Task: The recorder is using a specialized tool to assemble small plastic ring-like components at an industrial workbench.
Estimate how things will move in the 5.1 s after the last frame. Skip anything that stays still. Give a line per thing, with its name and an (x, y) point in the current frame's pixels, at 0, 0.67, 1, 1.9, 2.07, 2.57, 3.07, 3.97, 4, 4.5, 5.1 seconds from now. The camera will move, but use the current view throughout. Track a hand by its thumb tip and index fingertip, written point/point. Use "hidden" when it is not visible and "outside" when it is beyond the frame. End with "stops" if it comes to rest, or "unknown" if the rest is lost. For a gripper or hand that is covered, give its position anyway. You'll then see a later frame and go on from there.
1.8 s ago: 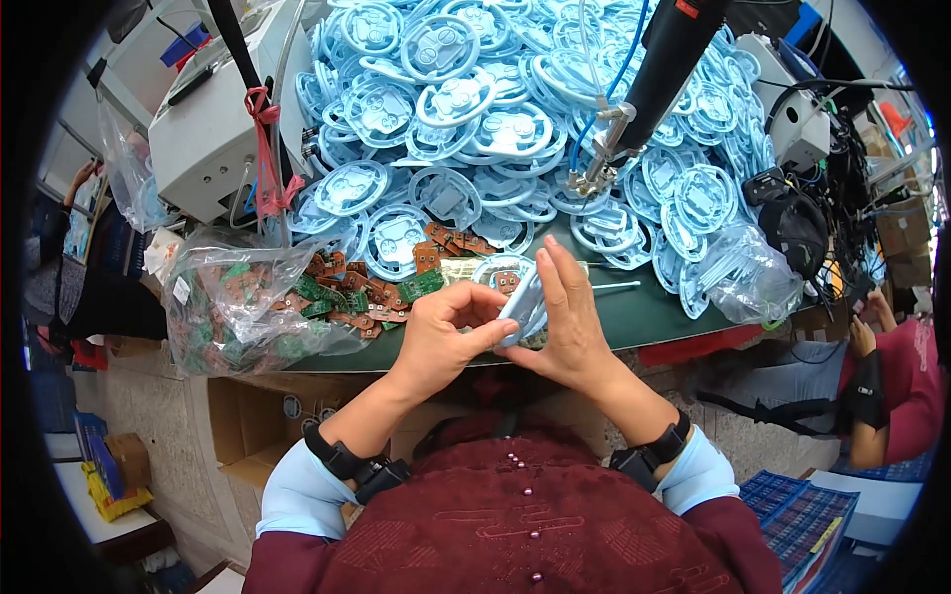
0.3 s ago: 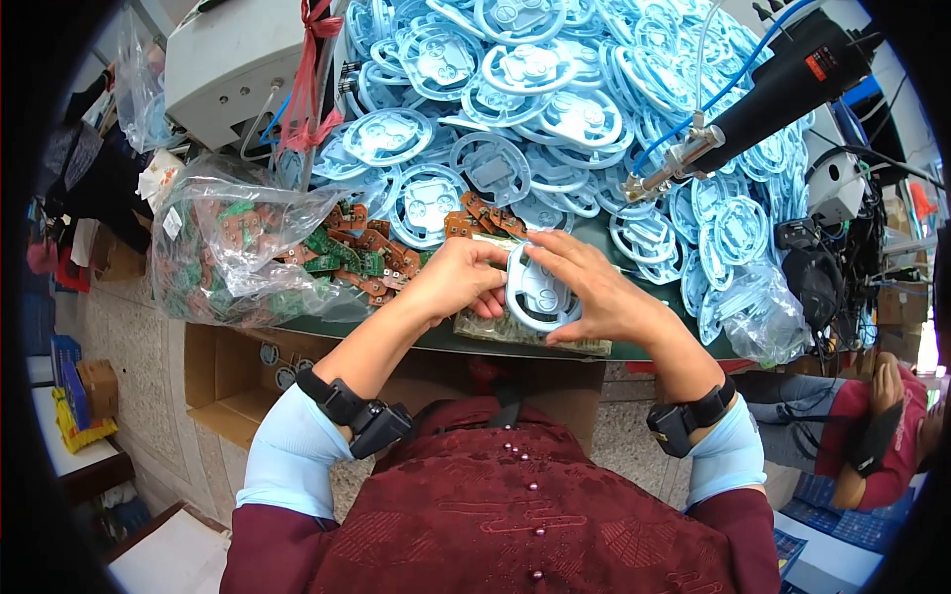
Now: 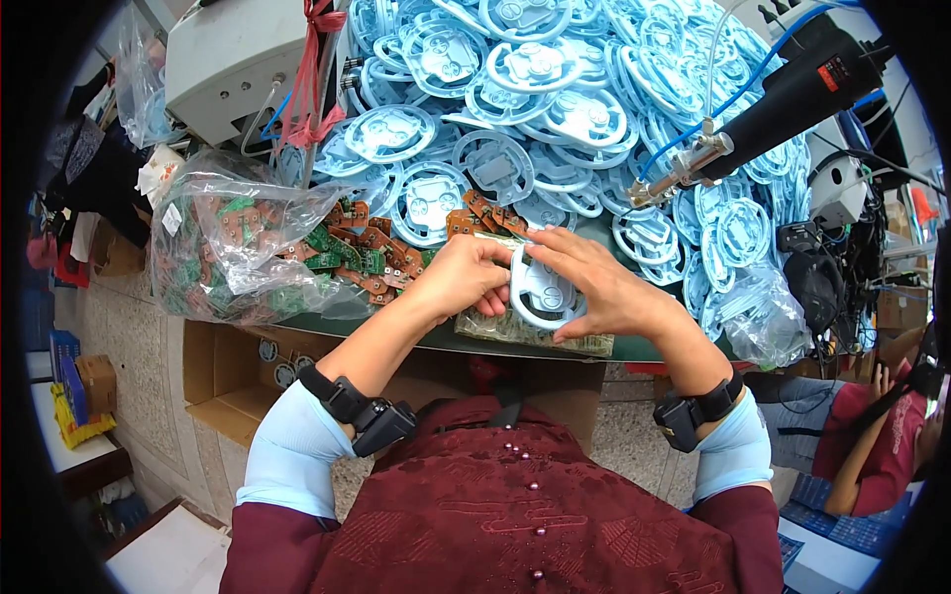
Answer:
light blue ring-shaped cover: (545, 287) (545, 287) (540, 290) (528, 296) stops
black electric screwdriver: (780, 104) (780, 104) (780, 104) (793, 134) (832, 161) (739, 97) (693, 83) (632, 98) (630, 100) (823, 166) (724, 154)
left hand: (510, 275)/(520, 270) (523, 278)/(526, 268) (525, 279)/(522, 265) (514, 292)/(518, 264) (499, 295)/(505, 268) (513, 326)/(496, 231) (515, 327)/(496, 232) (516, 324)/(484, 230) (516, 323)/(484, 230) (519, 332)/(522, 255) (511, 334)/(524, 257)
right hand: (562, 336)/(531, 247) (557, 336)/(529, 251) (527, 335)/(528, 251) (772, 121)/(750, 27) (823, 139)/(816, 77) (701, 60)/(710, 27) (643, 56)/(660, 27) (556, 81)/(578, 38) (551, 78)/(570, 38) (821, 122)/(819, 69) (682, 115)/(704, 89)

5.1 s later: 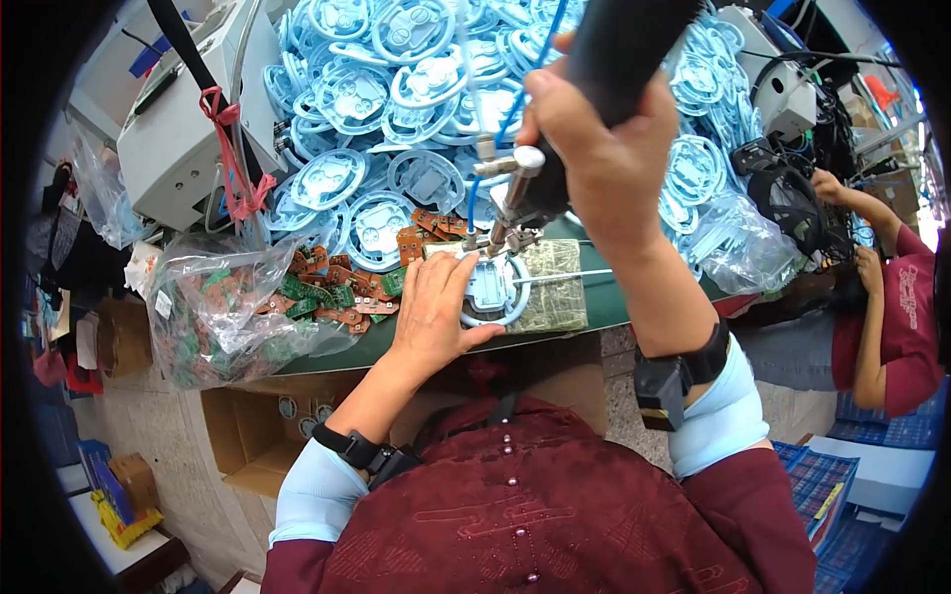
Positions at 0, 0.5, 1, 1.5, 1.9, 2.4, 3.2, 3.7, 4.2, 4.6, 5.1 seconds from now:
light blue ring-shaped cover: (492, 287) (488, 279) (488, 279) (487, 283) (481, 286) (480, 274) (472, 282) (445, 282) (462, 283) (456, 267) (336, 461)
light blue ring housing with antenna: (493, 290) (489, 282) (489, 282) (487, 285) (482, 289) (480, 277) (473, 284) (448, 282) (463, 283) (456, 267) (338, 462)
black electric screwdriver: (597, 97) (648, 120) (605, 118) (556, 151) (543, 154) (684, 111) (671, 85) (664, 54) stops
left hand: (488, 330)/(475, 256) (489, 317)/(470, 248) (490, 313)/(473, 255) (493, 321)/(471, 254) (492, 322)/(471, 256) (511, 314)/(522, 282) (484, 313)/(481, 255) (438, 312)/(428, 257) (453, 314)/(447, 268) (448, 280)/(445, 272) (336, 488)/(325, 438)
right hand: (534, 78)/(555, 45) (577, 101)/(600, 47) (529, 117)/(548, 65) (465, 170)/(485, 94) (434, 214)/(459, 122) (621, 76)/(642, 40) (623, 32)/(640, 9) (672, 154)/(674, 141) (460, 311)/(482, 304) (500, 313)/(494, 285) (432, 235)/(437, 213)

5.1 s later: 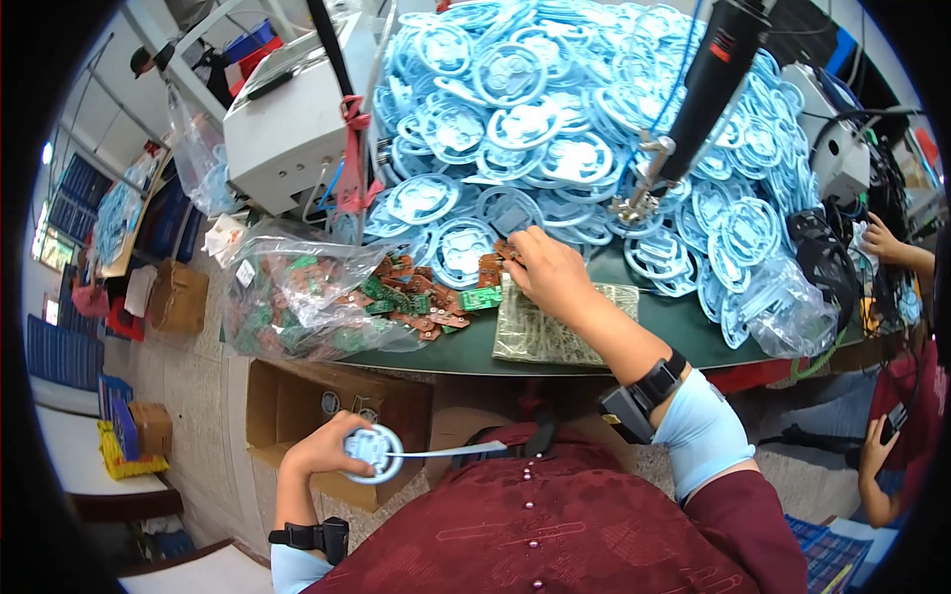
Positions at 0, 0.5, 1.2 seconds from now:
light blue plastic ring shell: hidden (530, 140) (527, 230)
left hand: (366, 477)/(368, 430) (420, 389)/(419, 376) (492, 283)/(491, 261)
right hand: (509, 265)/(516, 245) (522, 164)/(509, 144) (566, 222)/(557, 231)

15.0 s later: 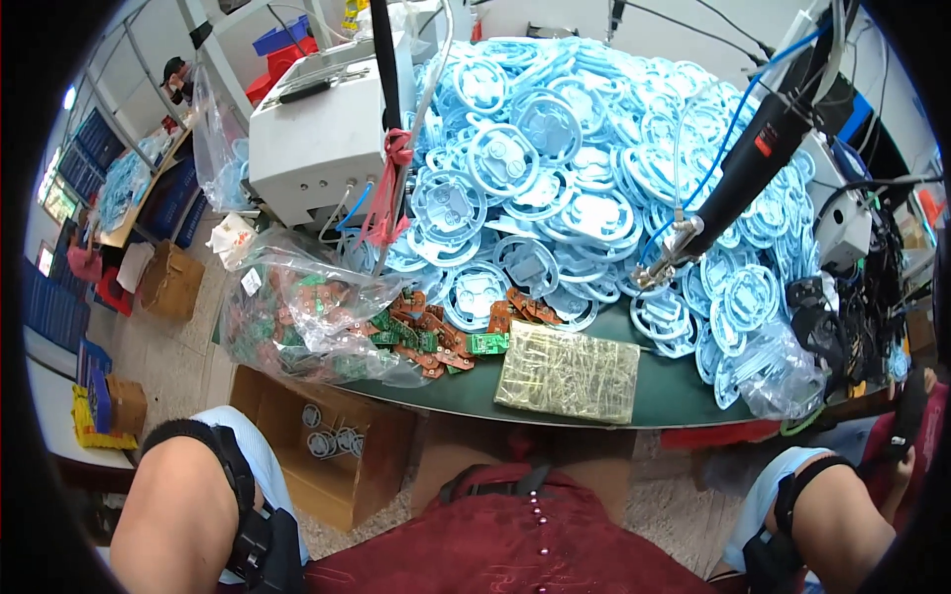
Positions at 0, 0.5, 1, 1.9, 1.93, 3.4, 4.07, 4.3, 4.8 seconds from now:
light blue plastic ring shell: hidden hidden hidden (507, 205) (512, 200) (588, 372) (584, 382) (564, 375) (554, 374)
small brown circuit board: hidden hidden hidden hidden hidden (535, 371) (515, 378) (507, 377) (538, 365)

